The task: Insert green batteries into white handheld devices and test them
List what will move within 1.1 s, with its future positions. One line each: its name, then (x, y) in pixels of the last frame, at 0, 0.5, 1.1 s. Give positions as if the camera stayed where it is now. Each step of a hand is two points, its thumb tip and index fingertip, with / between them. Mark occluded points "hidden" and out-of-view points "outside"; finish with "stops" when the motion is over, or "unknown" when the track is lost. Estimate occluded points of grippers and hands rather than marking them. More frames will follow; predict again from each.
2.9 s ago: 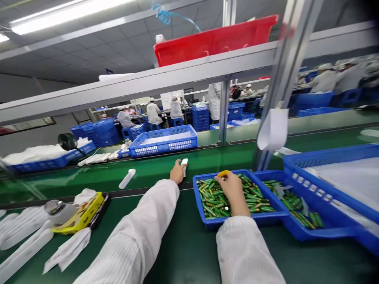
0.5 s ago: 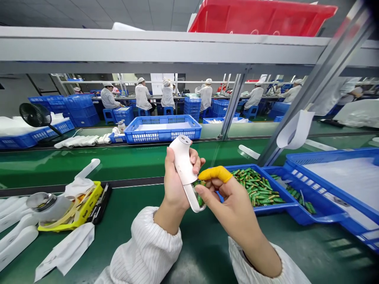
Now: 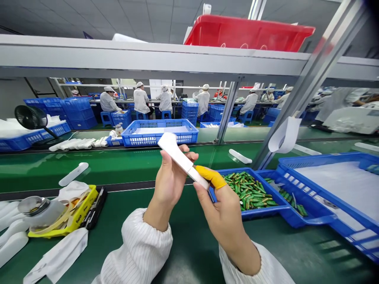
white handheld device: (182, 161) (189, 165) (197, 168)
left hand: (164, 144)/(184, 147) (189, 163)/(193, 150) (196, 160)/(204, 151)
right hand: (197, 182)/(195, 169) (210, 171)/(197, 172) (200, 176)/(202, 193)

